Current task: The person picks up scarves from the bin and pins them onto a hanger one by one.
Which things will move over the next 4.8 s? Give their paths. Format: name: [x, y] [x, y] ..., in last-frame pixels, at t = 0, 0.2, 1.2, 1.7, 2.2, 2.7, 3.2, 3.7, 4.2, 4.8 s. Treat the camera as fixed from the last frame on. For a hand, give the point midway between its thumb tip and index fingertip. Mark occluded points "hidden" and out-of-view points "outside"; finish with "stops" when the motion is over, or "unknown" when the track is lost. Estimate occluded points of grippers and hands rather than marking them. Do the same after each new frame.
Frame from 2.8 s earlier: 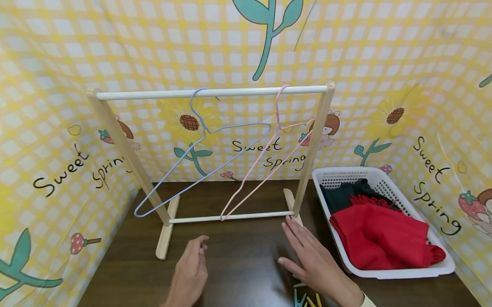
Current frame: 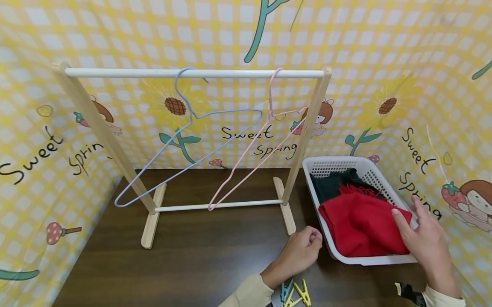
left hand: [311, 236] [311, 235] [317, 230] [317, 228] [317, 231] [317, 233] [317, 234] [317, 235] stops
right hand: [393, 202] [396, 202] [403, 207] [398, 213] [384, 219] [381, 218] [374, 216] [375, 218] [371, 224] [367, 225]

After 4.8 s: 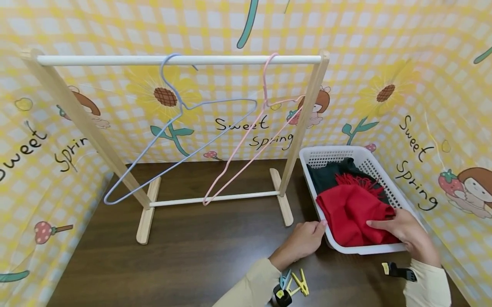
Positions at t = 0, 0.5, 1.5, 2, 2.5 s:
right hand: [364, 215] [359, 218] [367, 218] [378, 211] [384, 202]

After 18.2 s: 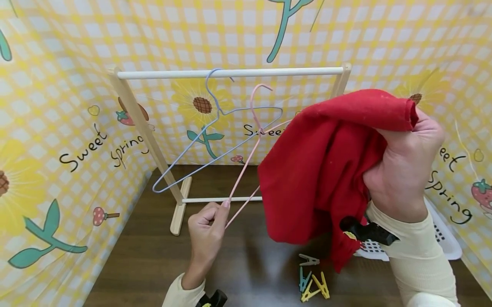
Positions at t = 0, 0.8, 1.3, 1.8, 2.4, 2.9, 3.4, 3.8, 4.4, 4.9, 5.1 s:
red fringed scarf: [324, 168] [308, 172] [288, 190] [281, 194] [274, 201] [274, 199] [269, 210] [268, 222] stops
pink hanger: [256, 159] [257, 152] [263, 147] [266, 147] [273, 149] [281, 155] [276, 156] [269, 160] [266, 165] stops
left hand: [217, 216] [220, 216] [222, 219] [224, 220] [225, 220] [230, 222] [226, 222] [217, 227] [212, 232] stops
right hand: [361, 99] [341, 88] [313, 109] [299, 121] [283, 132] [270, 134] [260, 144] [269, 147] [283, 185] [272, 213] [272, 207]

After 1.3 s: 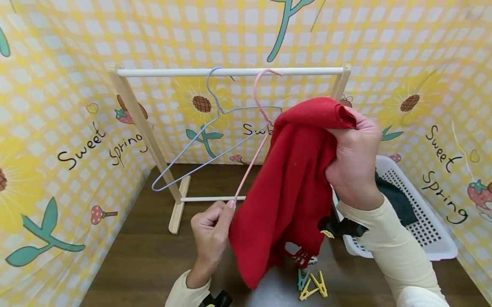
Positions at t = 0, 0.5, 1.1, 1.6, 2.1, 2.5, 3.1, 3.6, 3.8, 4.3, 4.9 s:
red fringed scarf: [288, 189] [281, 193] [274, 200] [273, 198] [269, 209] [268, 221] [266, 225] [263, 223] [265, 224] [274, 216] [274, 209]
pink hanger: [263, 147] [266, 146] [273, 148] [281, 155] [276, 155] [269, 160] [266, 164] [264, 165] [264, 166] [263, 168] [260, 170]
left hand: [222, 217] [224, 218] [224, 219] [229, 221] [226, 220] [217, 226] [212, 230] [211, 231] [212, 231] [209, 235] [205, 243]
right hand: [314, 108] [299, 120] [283, 131] [270, 133] [260, 144] [268, 147] [283, 185] [271, 212] [271, 207] [275, 167] [265, 161]

